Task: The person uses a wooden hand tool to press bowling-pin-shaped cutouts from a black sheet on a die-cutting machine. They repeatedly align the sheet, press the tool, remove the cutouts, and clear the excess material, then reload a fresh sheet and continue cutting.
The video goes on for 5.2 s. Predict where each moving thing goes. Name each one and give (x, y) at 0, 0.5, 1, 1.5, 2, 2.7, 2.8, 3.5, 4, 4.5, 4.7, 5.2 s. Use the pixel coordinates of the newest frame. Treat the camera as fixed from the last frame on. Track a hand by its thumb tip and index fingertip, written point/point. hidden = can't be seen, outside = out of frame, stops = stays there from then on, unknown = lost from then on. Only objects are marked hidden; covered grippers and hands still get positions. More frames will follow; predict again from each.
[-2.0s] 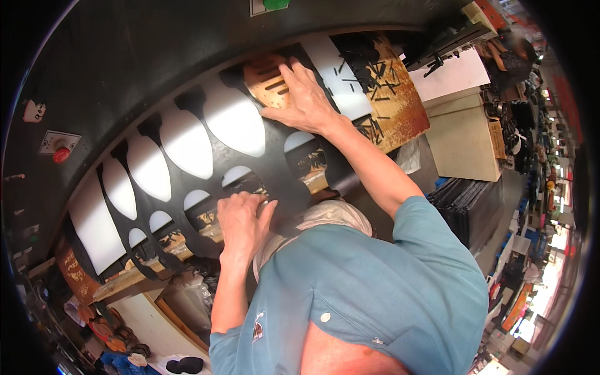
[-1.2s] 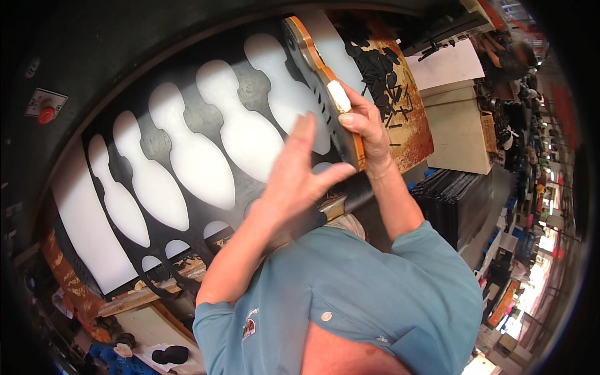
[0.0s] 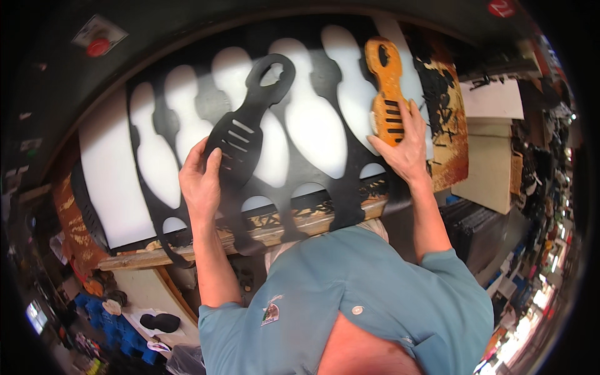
wooden slotted cutting die: (388, 94) (395, 91) (388, 90) (491, 112) (442, 113) (415, 102) (416, 102) (344, 108) (236, 113) (218, 129) (229, 130) (220, 136)
large black sheet: (272, 136) (272, 136) (272, 136) (285, 121) (285, 125) (282, 128) (281, 121) (288, 144) (285, 132) (277, 150) (277, 150) (289, 151)
sliding wooden table with white board: (258, 141) (258, 141) (258, 141) (258, 141) (258, 141) (258, 141) (258, 141) (258, 141) (258, 141) (258, 141) (258, 141) (249, 155)
black slotted cutout: (246, 122) (86, 201) (85, 206) stops
left hand: (215, 151)/(210, 137) (88, 218)/(82, 217) (172, 112)/(161, 97) (290, 86)/(267, 57) (300, 163)/(290, 131) (223, 119)/(194, 99) (226, 121)/(196, 98) (217, 148)/(192, 122) (187, 147)/(170, 126) (187, 147)/(172, 127) (183, 148)/(171, 130) (266, 215)/(260, 222)
right hand: (373, 139)/(401, 102) (389, 131)/(409, 98) (380, 134)/(399, 98) (513, 143)/(480, 93) (446, 122)/(448, 103) (399, 142)/(423, 108) (404, 142)/(425, 107) (354, 160)/(357, 115) (268, 168)/(249, 120) (256, 174)/(237, 117) (280, 174)/(266, 124) (264, 178)/(257, 127)

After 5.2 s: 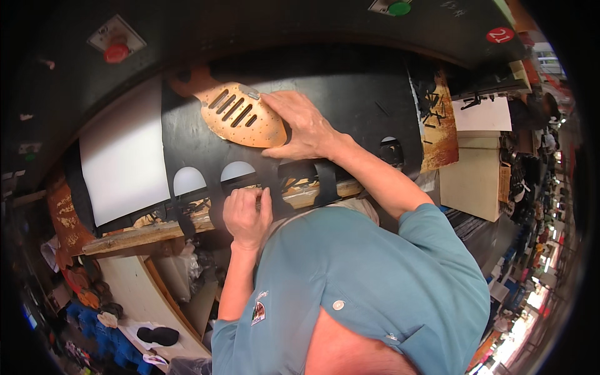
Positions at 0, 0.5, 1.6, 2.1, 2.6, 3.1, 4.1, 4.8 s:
wooden slotted cutting die: (228, 105) (232, 122) hidden (220, 106) (264, 82) (275, 93) (294, 95) (292, 98)
large black sheet: (291, 127) (300, 141) (298, 146) (292, 124) (292, 124) (292, 124) (292, 124) (297, 141)
sliding wooden table with white board: (248, 141) (257, 140) (260, 144) (252, 136) (252, 136) (252, 136) (252, 136) (264, 144)
black slotted cutout: hidden hidden hidden hidden hidden (262, 109) (81, 181) (79, 178)
left hand: (266, 191)/(260, 196) (245, 172)/(240, 180) (253, 168)/(245, 178) (220, 150)/(209, 139) (237, 143)/(211, 119) (257, 153)/(250, 134) (78, 202)/(70, 206) (277, 195)/(278, 190)
right hand: (267, 150)/(264, 96) (395, 74)/(395, 80) (356, 142)/(359, 144) (244, 145)/(237, 97) (291, 106)/(273, 75) (294, 112)/(278, 88) (319, 142)/(307, 102) (322, 140)/(321, 94)

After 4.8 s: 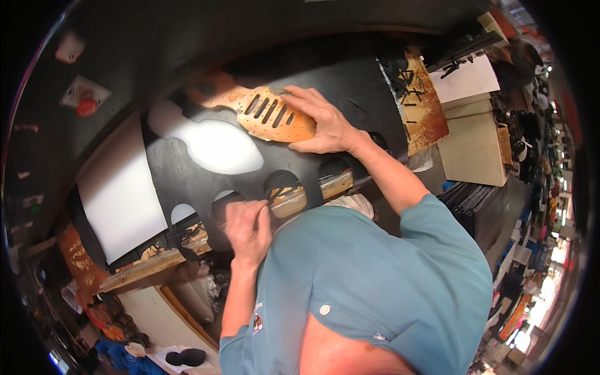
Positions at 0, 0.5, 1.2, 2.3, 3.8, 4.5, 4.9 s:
wooden slotted cutting die: (258, 108) (259, 107) (259, 107) (259, 107) (286, 93) (276, 103) (312, 79)
large black sheet: (272, 150) (290, 146) (286, 152) (271, 147) (268, 135) stops
black slotted cutout: hidden hidden hidden hidden (272, 82) (267, 100) (192, 136)
left hand: (260, 208)/(260, 203) (251, 189)/(248, 188) (244, 179)/(239, 179) (258, 204)/(246, 194) (329, 165)/(286, 104) (297, 174)/(284, 135) (180, 189)/(178, 180)
right hand: (295, 143)/(282, 97) (348, 62)/(353, 63) (342, 139)/(345, 140) (343, 100)/(345, 86) (301, 115)/(289, 90) (281, 114)/(273, 97) (316, 127)/(324, 83)

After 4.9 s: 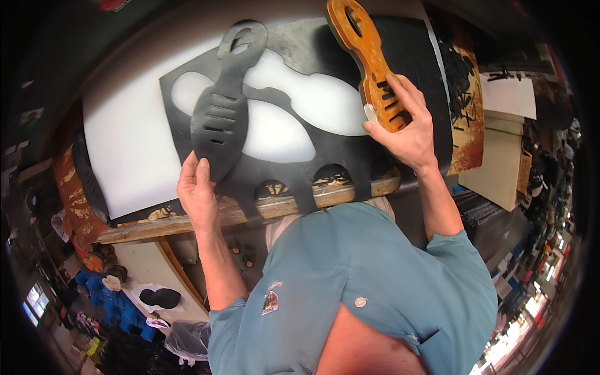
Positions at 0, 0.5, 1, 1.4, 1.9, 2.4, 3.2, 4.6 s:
wooden slotted cutting die: (372, 67) (375, 83) (375, 76) (366, 75) (348, 73) (338, 78) (334, 67) hidden
large black sheet: (314, 117) (314, 117) (314, 117) (317, 120) (297, 112) (308, 112) (304, 112) (326, 161)
sliding wooden table with white board: (267, 117) (267, 117) (267, 117) (267, 117) (267, 117) (267, 117) (267, 117) (298, 129)
black slotted cutout: (225, 103) (139, 126) (86, 168) (88, 175) stops
left hand: (204, 156)/(202, 144) (122, 169)/(118, 163) (99, 177)/(91, 179) (272, 96)/(241, 66) (204, 94)/(188, 68) (203, 94)/(189, 70) (263, 75)/(252, 51) (318, 166)/(311, 166)
right hand: (365, 125)/(385, 79) (392, 103)/(391, 88) (378, 132)/(398, 86) (375, 133)/(382, 88) (368, 129)/(367, 80) (395, 90)/(392, 74) (367, 112)/(363, 69) (391, 163)/(393, 164)

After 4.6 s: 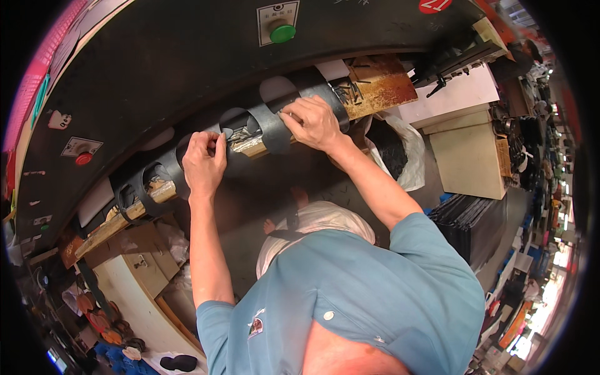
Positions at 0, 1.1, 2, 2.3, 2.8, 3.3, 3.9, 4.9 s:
wooden slotted cutting die: hidden (219, 67) (293, 1) (325, 12) (318, 17) (316, 23) (288, 47) (278, 36)
large black sheet: (234, 136) (206, 130) (221, 110) stops
sliding wooden table with white board: (234, 141) (215, 148) (219, 138) stops
black slotted cutout: hidden hidden (291, 16) (325, 22) (313, 27) (310, 32) hidden hidden
left hand: (222, 136)/(215, 137) (208, 140)/(203, 145) (167, 89)/(162, 77) (164, 90)/(160, 79) (165, 89)/(160, 79) (164, 90)/(160, 79) (164, 88)/(160, 78) (170, 80)/(164, 71)
right hand: (286, 113)/(289, 114) (250, 84)/(253, 51) (322, 30)/(304, 19) (361, 22)/(309, 17) (327, 31)/(327, 25) (339, 22)/(309, 30) (303, 59)/(303, 51) (285, 76)/(287, 46)

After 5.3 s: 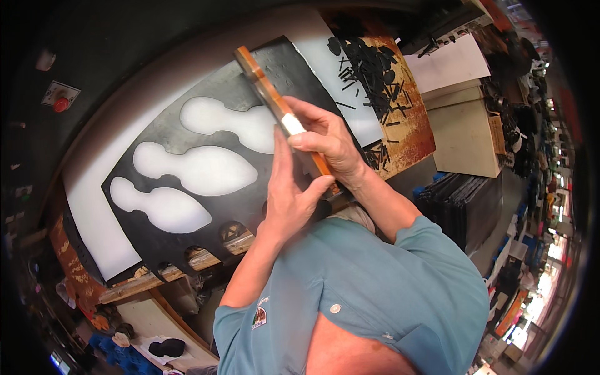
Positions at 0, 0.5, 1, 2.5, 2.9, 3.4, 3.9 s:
wooden slotted cutting die: (284, 117) (281, 109) (273, 94) (279, 111) stops
black slotted cutout: (278, 122) (188, 160) (140, 173) hidden hidden hidden hidden
pile of black scraps: (367, 67) (367, 67) (367, 67) (373, 59) (342, 77) (382, 95) (381, 94)
left hand: (329, 176)/(284, 123) (180, 199)/(183, 184) (135, 207)/(126, 198) (180, 146)/(166, 127) (348, 94)/(319, 51) (373, 121)/(360, 64) (367, 71)/(351, 52)
right hand: (292, 138)/(282, 103) (288, 126)/(281, 91) (291, 141)/(286, 100) (347, 84)/(347, 77) (323, 22)/(323, 16) (365, 69)/(357, 56) (357, 122)/(367, 89)

